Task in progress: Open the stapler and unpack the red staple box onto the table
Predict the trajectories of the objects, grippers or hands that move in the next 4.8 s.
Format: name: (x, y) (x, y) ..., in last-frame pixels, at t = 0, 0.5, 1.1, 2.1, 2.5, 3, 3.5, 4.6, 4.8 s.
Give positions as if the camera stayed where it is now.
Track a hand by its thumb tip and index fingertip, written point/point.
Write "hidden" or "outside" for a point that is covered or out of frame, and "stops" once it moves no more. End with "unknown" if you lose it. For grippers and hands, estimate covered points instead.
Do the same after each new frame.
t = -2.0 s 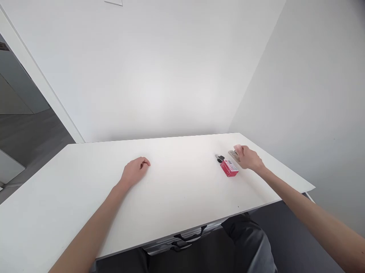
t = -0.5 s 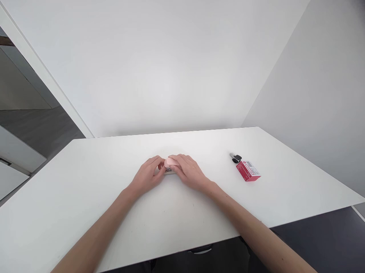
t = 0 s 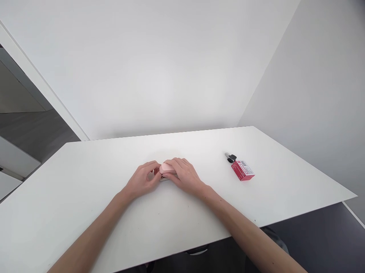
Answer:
pink and cream stapler: (165, 171) (165, 170) (166, 169) (173, 171) stops
left hand: (161, 172)/(160, 178) (166, 174)/(156, 179) (166, 174)/(155, 181) (167, 177)/(165, 179) (167, 177)/(165, 176) (166, 174)/(170, 173) (165, 174)/(169, 175) (168, 172)/(166, 174) (164, 162)/(161, 165)
right hand: (164, 173)/(164, 168) (166, 171)/(164, 167) (166, 172)/(164, 168) (173, 163)/(171, 158) stops

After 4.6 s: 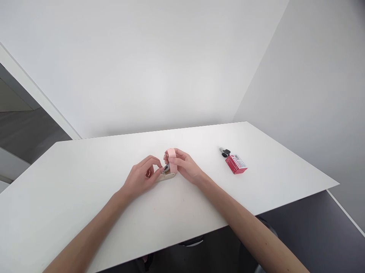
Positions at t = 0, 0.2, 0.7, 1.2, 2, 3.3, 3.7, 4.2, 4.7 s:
red and white staple box: (237, 162) (237, 162) (237, 162) (237, 162) hidden (198, 186) (205, 178) (205, 185) (211, 206)
red and white staple box: (234, 166) (234, 166) (234, 166) (234, 166) hidden (197, 186) (204, 179) (203, 188) (202, 194)
small strip of staples: hidden (160, 165) (156, 162) (155, 163) (154, 161) hidden hidden (151, 163) (151, 163)
left hand: (162, 168)/(160, 171) (157, 159)/(155, 162) (159, 164)/(160, 160) (157, 164)/(156, 164) (154, 161)/(155, 162) (140, 156)/(141, 158) (148, 162)/(150, 163) (144, 157)/(146, 155) (187, 201)/(188, 190)
right hand: (169, 159)/(166, 156) (169, 159)/(166, 156) (170, 158)/(167, 155) (168, 161)/(166, 157) (216, 151)/(222, 140) (196, 179)/(192, 178) (199, 175)/(198, 169) (203, 172)/(199, 168) (199, 205)/(207, 170)

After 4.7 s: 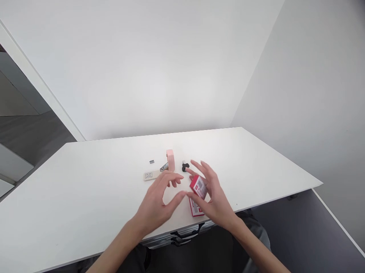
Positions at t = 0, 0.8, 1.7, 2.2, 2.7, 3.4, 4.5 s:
red and white staple box: (199, 187) (174, 199) (176, 199) (196, 181) (198, 181) (202, 184) (204, 183)
red and white staple box: (193, 182) (200, 178) stops
left hand: (182, 189)/(183, 180) (170, 202)/(166, 189) (169, 189)/(167, 201) (153, 167)/(153, 168) (152, 160)/(151, 162) (195, 187)/(196, 184) (188, 177)/(190, 172)
right hand: (191, 193)/(199, 164) (189, 212)/(184, 202) (186, 206)/(184, 198) (202, 181)/(201, 187) (203, 182)/(202, 188) (203, 181)/(203, 191) (207, 182)/(207, 193)

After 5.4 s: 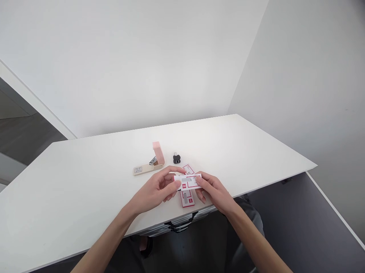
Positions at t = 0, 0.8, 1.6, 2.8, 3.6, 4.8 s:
red and white staple box: (188, 181) (189, 186) (192, 188) (189, 184) (189, 184) (180, 184)
red and white staple box: (188, 169) (188, 169) (188, 169) (188, 169) (188, 169) (187, 177)
red and white staple box: (187, 198) (187, 198) (187, 198) (187, 198) (187, 198) (173, 193)
left hand: (182, 181)/(186, 177) (185, 188)/(189, 178) (182, 181)/(185, 174) (177, 180)/(182, 176) (178, 176)/(183, 167) (185, 199)/(178, 171)
right hand: (197, 176)/(196, 188) (196, 180)/(194, 189) (198, 182)/(196, 190) (196, 179)/(187, 177) (195, 181)/(185, 176) (190, 174)/(185, 171)

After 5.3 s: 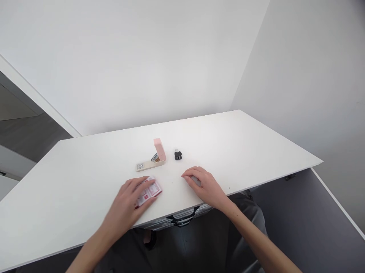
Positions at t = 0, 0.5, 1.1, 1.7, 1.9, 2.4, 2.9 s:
red and white staple box: (148, 193) (86, 172) stops
red and white staple box: (155, 187) (100, 163) stops
red and white staple box: (141, 199) (112, 193) (74, 186) stops
black binder clips: (178, 155) (178, 155) (178, 155) (142, 171) (128, 178) (98, 172) (98, 172)
left hand: (152, 197)/(154, 181) (98, 174)/(87, 162) (144, 191)/(151, 189) (151, 191)/(160, 182) (125, 184)/(134, 177) (163, 157)/(175, 142) (150, 165)/(150, 151)
right hand: (187, 177)/(182, 179) (187, 178)/(183, 182) (181, 164)/(180, 152) (174, 184)/(169, 173) (183, 176)/(178, 173) (180, 180)/(175, 179) unknown

